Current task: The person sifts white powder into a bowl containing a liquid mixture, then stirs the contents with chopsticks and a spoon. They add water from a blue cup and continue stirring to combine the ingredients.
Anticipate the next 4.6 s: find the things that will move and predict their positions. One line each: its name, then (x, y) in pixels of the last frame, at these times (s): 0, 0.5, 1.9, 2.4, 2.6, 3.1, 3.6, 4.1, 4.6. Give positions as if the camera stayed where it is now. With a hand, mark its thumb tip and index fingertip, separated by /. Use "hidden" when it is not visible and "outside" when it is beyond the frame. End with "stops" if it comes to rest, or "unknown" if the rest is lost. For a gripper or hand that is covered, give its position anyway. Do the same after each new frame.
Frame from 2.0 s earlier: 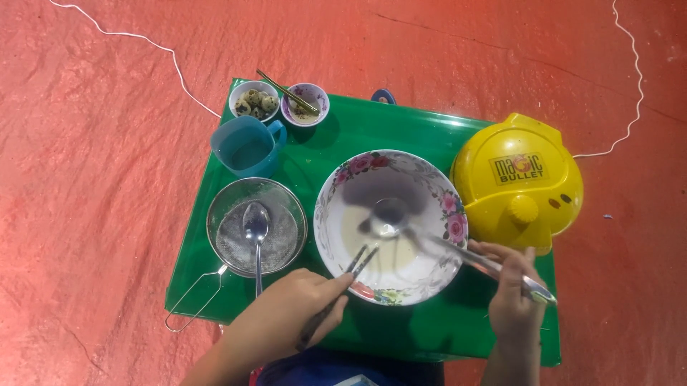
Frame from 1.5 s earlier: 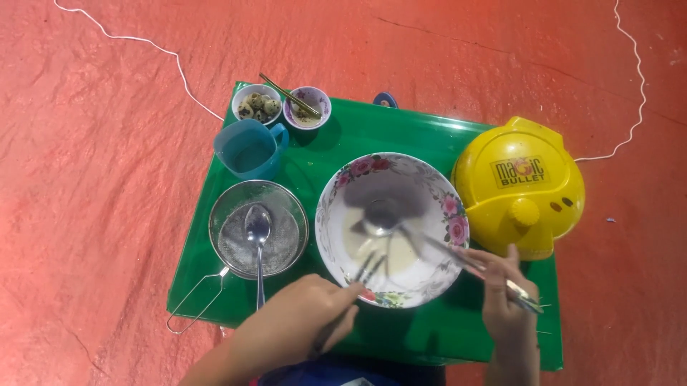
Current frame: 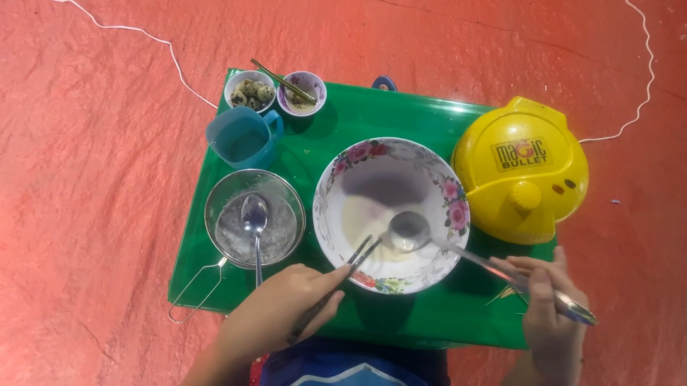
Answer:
metal ladle: (483, 263) (454, 235) (447, 232) (449, 237) stops
pair of black chopsticks: (334, 287) (359, 289) (347, 211) stops
wire mesh strainer: (253, 222) (253, 222) (253, 222) (253, 222) (253, 222) (242, 217) (193, 214) (307, 224) (410, 235)
metal spoon: (257, 240) (257, 240) (257, 240) (257, 240) (257, 240) (257, 240) (206, 247) (303, 263) (392, 269)
left hand: (342, 297)/(349, 280) (370, 299)/(373, 279) (259, 353)/(287, 311) (222, 295)/(176, 245) (222, 289)/(186, 243) (208, 289)/(198, 272) (163, 299)/(147, 277) (243, 296)/(234, 264) (327, 288)/(329, 253)
right hand: (540, 269)/(511, 266) (491, 257)/(472, 246) (468, 272)/(493, 231) (464, 287)/(497, 249) (461, 280)/(494, 249) (467, 280)/(486, 250) (468, 275)/(455, 275) (446, 284)/(443, 270) (451, 300)/(447, 294)

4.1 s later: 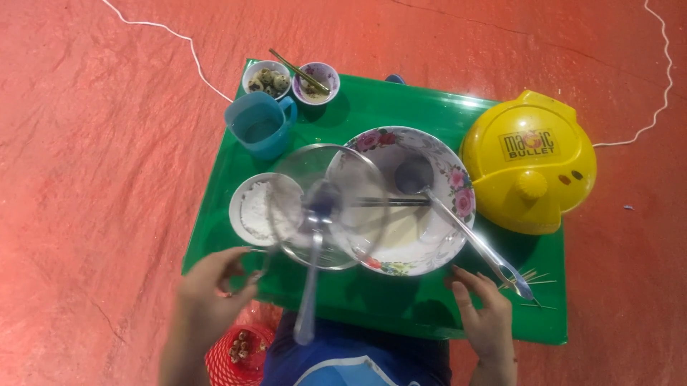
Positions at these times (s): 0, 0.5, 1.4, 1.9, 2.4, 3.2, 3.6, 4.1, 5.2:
wire mesh strainer: (323, 210) (419, 229) (412, 233) (408, 233) stops
metal spoon: (316, 252) (402, 264) (401, 264) (407, 265) (420, 273) (433, 260) (446, 266) (361, 261) (299, 231)
left hand: (255, 283)/(248, 252) (337, 279)/(340, 246) (344, 284)/(345, 242) (332, 325)/(317, 233) (278, 297)/(250, 237) (249, 254)/(210, 217) (263, 274)/(245, 239) (330, 310)/(318, 257) (330, 307)/(325, 282)
right hand: (455, 282)/(452, 268) (460, 299)/(456, 292) (392, 321)/(396, 291) (419, 309)/(408, 299) (420, 319)/(423, 305) (458, 298)/(452, 294) (473, 300)/(466, 300) (406, 285)/(394, 277) (295, 246)/(298, 231)

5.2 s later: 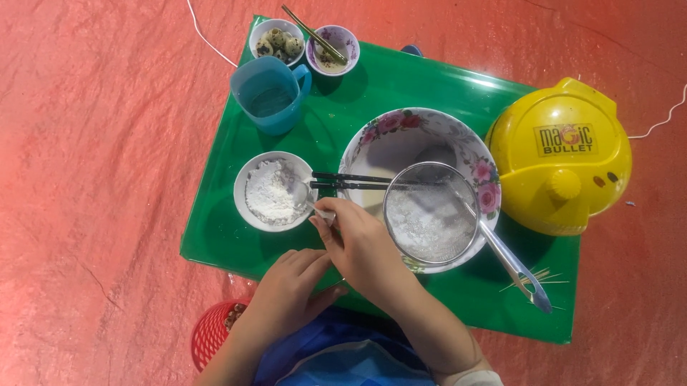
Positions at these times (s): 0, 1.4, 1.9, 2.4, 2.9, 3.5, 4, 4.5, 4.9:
metal spoon: (318, 208) (417, 266) (467, 257) (461, 257) (461, 260) (460, 256) (465, 254) (461, 255) (454, 255)
left hand: (345, 288)/(340, 262) (344, 288)/(341, 244) (346, 294)/(340, 241) (349, 290)/(340, 238) (351, 296)/(347, 242) stops
right hand: (314, 224)/(317, 208) (464, 307)/(457, 287) (494, 294)/(493, 281) (487, 297)/(487, 288) (485, 296)/(483, 291) (486, 294)/(484, 289) stops

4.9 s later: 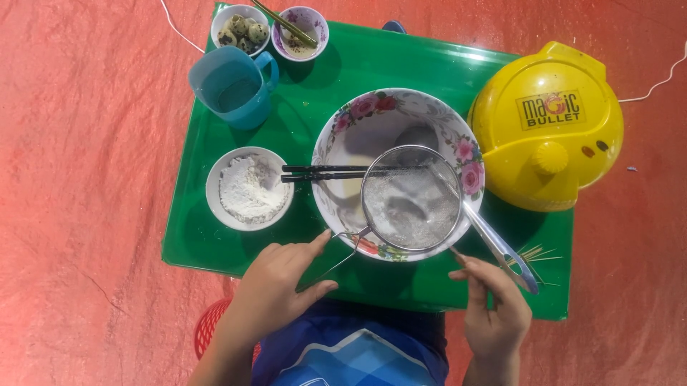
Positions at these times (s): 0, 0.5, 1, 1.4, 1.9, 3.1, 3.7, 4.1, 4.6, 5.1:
metal spoon: (438, 237) (454, 233) (437, 235) (453, 233) (442, 233) (439, 235) (431, 241) (430, 235) (448, 230) (449, 228)
left hand: (334, 286)/(327, 233) (335, 286)/(329, 233) (336, 287)/(329, 233) (336, 287)/(330, 233) (336, 287)/(329, 233) (334, 281)/(329, 231) (325, 259)/(324, 221) stops
right hand: (471, 273)/(468, 265) (474, 269)/(473, 257) (469, 272)/(465, 261) (482, 270)/(480, 257) (463, 269)/(461, 256) (473, 272)/(469, 261) (468, 277)/(462, 265) (462, 273)/(459, 258) (472, 268)/(471, 254) (478, 264)/(474, 252)

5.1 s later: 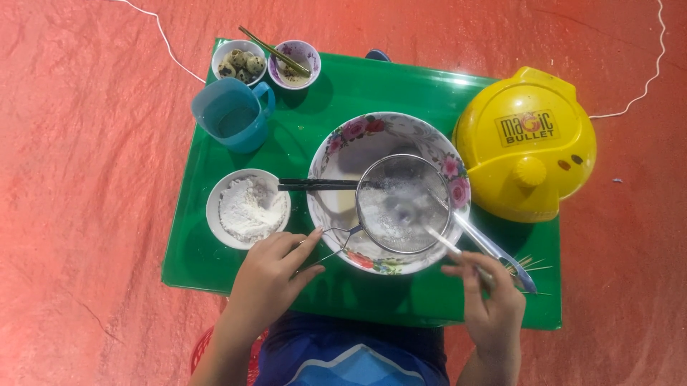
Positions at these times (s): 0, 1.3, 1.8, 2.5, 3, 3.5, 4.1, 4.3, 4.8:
metal spoon: (437, 236) (426, 240) (438, 235) (447, 228) (452, 229) (446, 232) (456, 231) (433, 237) (457, 228)
right hand: (466, 269)/(461, 257) (457, 271)/(449, 253) (462, 270)/(455, 251) (473, 263)/(469, 246) (473, 264)/(465, 250) (472, 264)/(465, 248) (478, 265)/(471, 250) (465, 270)/(456, 254) (479, 262)/(477, 245)

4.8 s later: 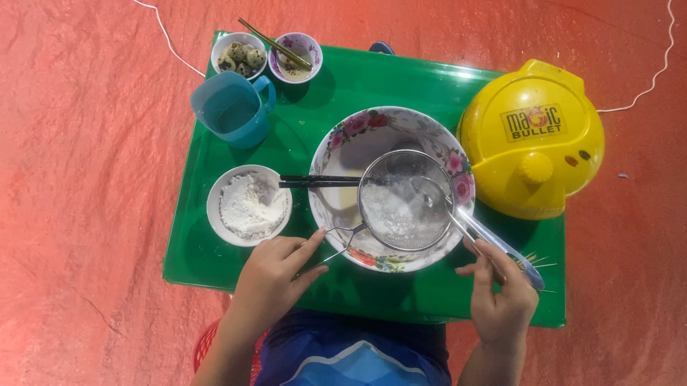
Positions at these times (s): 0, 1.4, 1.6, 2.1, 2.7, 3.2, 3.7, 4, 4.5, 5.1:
metal spoon: (458, 224) (430, 232) (447, 229) (434, 233) (428, 235) (459, 221) (434, 230) (437, 230) (439, 224) (439, 222)
right hand: (481, 258)/(478, 241) (459, 266)/(450, 250) (473, 259)/(467, 243) (468, 263)/(458, 247) (458, 269)/(449, 253) (482, 256)/(481, 238) (456, 268)/(452, 251) (464, 263)/(458, 246) (463, 252)/(455, 238) (460, 253)/(454, 236)

